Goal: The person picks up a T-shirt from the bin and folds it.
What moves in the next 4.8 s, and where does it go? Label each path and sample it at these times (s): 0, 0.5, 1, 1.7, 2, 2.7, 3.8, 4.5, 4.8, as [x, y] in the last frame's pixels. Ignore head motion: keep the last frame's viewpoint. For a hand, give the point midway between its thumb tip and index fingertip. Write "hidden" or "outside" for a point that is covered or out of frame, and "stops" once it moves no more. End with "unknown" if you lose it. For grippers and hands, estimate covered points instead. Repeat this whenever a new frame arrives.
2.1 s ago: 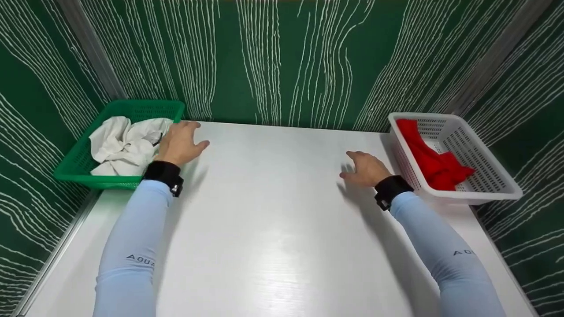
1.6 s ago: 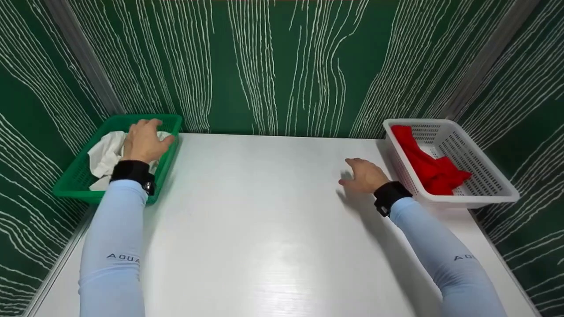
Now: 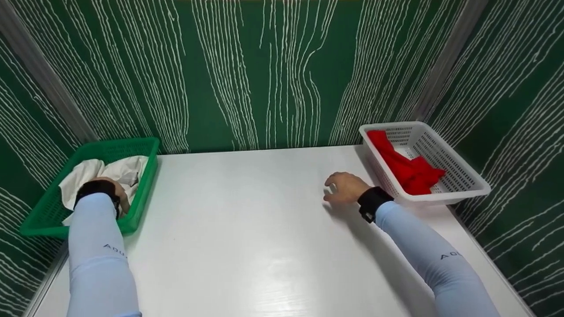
white T-shirt with black print: hidden hidden [102, 180] [125, 162] [131, 148] [190, 143] [260, 199] [268, 187] [267, 193]
right hand: [337, 190] [336, 193] [332, 193] [332, 190] [329, 188] [323, 188] [304, 183] unknown

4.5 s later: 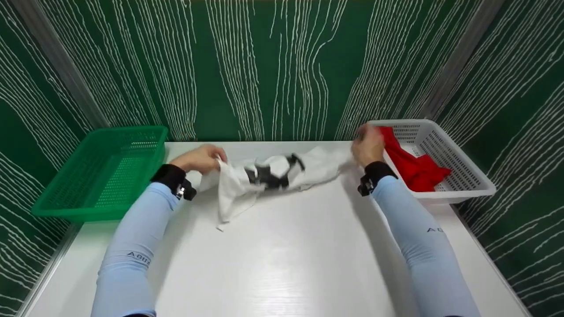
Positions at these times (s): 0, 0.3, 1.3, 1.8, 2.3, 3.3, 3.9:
white T-shirt with black print: [273, 174] [272, 181] [266, 172] [268, 179] [276, 183] [283, 189] [282, 192]
left hand: [233, 164] [242, 177] [253, 179] [250, 188] [239, 188] [208, 173] [240, 202]

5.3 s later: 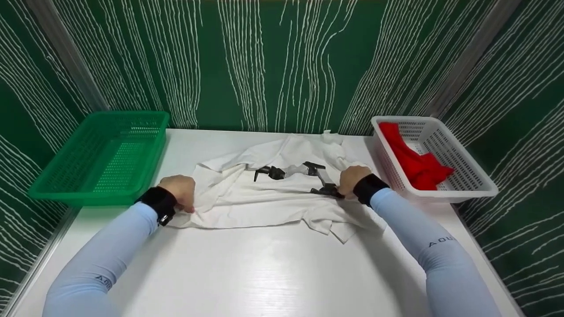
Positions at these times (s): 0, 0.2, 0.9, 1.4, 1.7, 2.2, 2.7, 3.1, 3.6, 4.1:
left hand: [198, 206] [186, 207] [232, 164] [228, 134] [229, 139] [217, 195] [234, 191] [229, 184] stops
right hand: [360, 188] [363, 193] [361, 193] [359, 194] [360, 192] [360, 194] [354, 187] [348, 167] [345, 174] [339, 217]

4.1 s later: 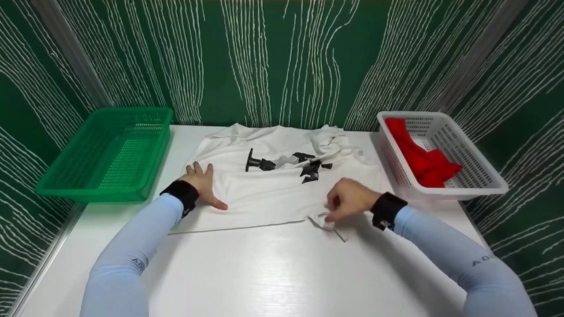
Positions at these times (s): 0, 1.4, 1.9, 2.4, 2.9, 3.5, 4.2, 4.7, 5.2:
white T-shirt with black print: [279, 179] [281, 182] [276, 175] [276, 177] [280, 185] stops
left hand: [230, 183] [229, 189] [227, 210] [214, 220] [219, 218] [223, 218] [219, 224] [213, 234] [206, 208]
right hand: [343, 214] [348, 217] [339, 187] [353, 202] [374, 219] [379, 208] [379, 231] [384, 238] [379, 207]

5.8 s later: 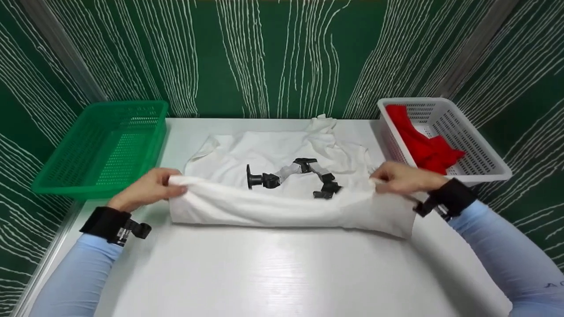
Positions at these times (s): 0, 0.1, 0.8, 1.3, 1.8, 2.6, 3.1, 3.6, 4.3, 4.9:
left hand: [198, 189] [197, 172] [206, 187] [203, 191] [194, 194] [192, 190] [228, 171] [241, 170] stops
right hand: [387, 191] [383, 169] [387, 179] [394, 183] [398, 190] [398, 200] [393, 200] [389, 193] [379, 149] [382, 149]

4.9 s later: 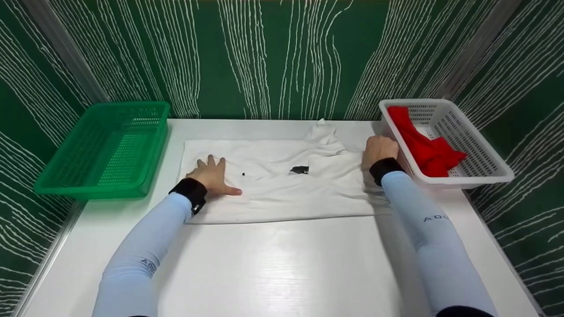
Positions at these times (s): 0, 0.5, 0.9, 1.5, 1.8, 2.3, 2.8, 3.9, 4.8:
left hand: [244, 173] [246, 172] [246, 172] [246, 173] [246, 172] [246, 172] [247, 172] [208, 136] [203, 132]
right hand: [383, 150] [376, 153] [378, 152] [339, 137] [343, 133] [348, 130] [340, 128] [368, 165] [367, 147]

